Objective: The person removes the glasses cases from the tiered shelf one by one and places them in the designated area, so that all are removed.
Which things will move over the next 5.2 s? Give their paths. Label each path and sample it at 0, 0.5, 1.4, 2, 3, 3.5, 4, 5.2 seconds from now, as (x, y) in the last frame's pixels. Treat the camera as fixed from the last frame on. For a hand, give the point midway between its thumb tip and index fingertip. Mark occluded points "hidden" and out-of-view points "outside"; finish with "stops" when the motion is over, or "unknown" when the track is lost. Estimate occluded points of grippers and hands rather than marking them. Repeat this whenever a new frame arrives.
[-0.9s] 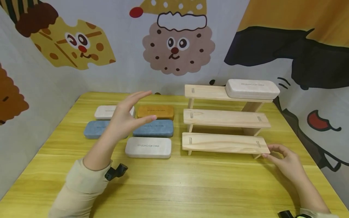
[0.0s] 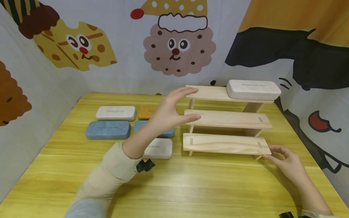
white glasses case: (254, 90) (254, 90) (254, 90) (254, 90) (255, 90) (253, 90) (251, 89) (244, 88)
left hand: (201, 103) (223, 101) (236, 88) (242, 87) (244, 86) (241, 87) (238, 86) (225, 85)

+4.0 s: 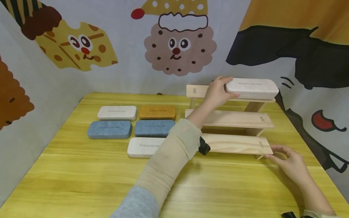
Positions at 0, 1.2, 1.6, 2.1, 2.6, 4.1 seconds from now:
white glasses case: (252, 88) (244, 87) (237, 89) (221, 93) (200, 98) (132, 118)
left hand: (238, 85) (226, 84) (216, 86) (200, 92) (180, 97) (113, 119)

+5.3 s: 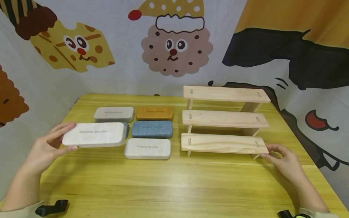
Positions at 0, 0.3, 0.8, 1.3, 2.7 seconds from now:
white glasses case: (95, 134) (93, 137) (93, 142) (94, 146) (96, 150)
left hand: (75, 136) (76, 138) (75, 141) (77, 145) (81, 150)

